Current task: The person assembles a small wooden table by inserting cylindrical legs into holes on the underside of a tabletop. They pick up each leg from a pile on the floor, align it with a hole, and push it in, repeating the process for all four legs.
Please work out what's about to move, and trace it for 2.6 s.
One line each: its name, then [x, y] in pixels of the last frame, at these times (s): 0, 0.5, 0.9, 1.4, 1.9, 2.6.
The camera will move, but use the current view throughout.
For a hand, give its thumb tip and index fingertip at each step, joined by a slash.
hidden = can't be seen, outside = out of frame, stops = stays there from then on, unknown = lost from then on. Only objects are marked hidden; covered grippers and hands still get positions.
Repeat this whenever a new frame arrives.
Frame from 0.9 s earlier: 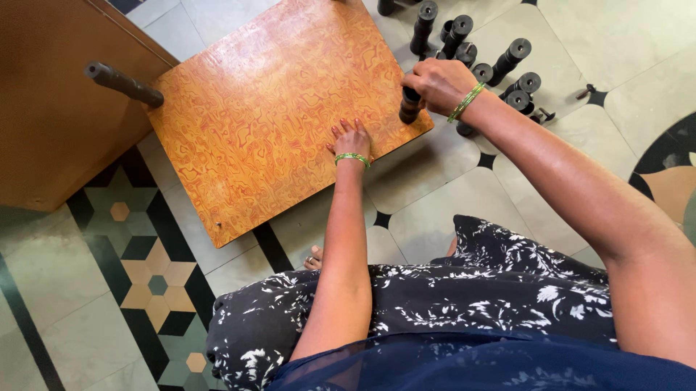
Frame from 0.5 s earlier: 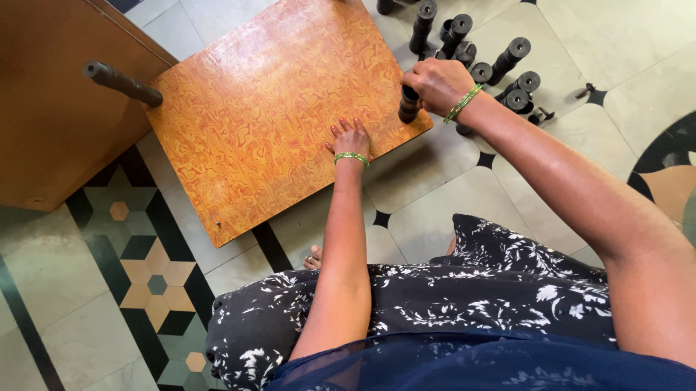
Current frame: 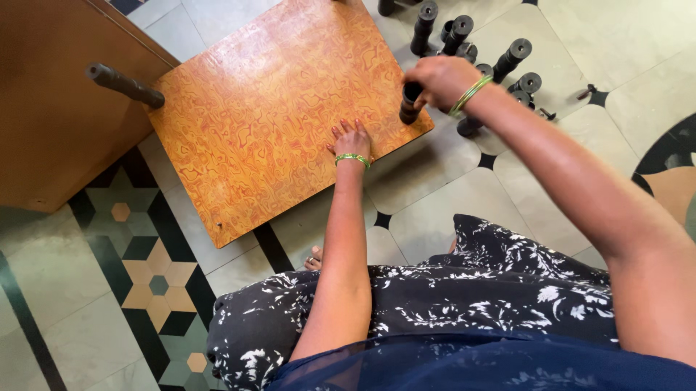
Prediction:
black cylindrical table leg: [411, 103] [414, 100] [414, 100] [414, 100] [420, 89] [409, 88]
black round leg cap: hidden hidden hidden [451, 61] [431, 73] [416, 74]
left hand: [368, 159]/[355, 119] [356, 141]/[354, 119] [364, 161]/[353, 121] [371, 154]/[358, 112] [435, 97]/[413, 72] [431, 96]/[407, 74]
right hand: [418, 105]/[407, 82] [452, 99]/[448, 94] [444, 105]/[442, 102] [454, 78]/[445, 50] [433, 88]/[425, 55] [421, 89]/[412, 66]

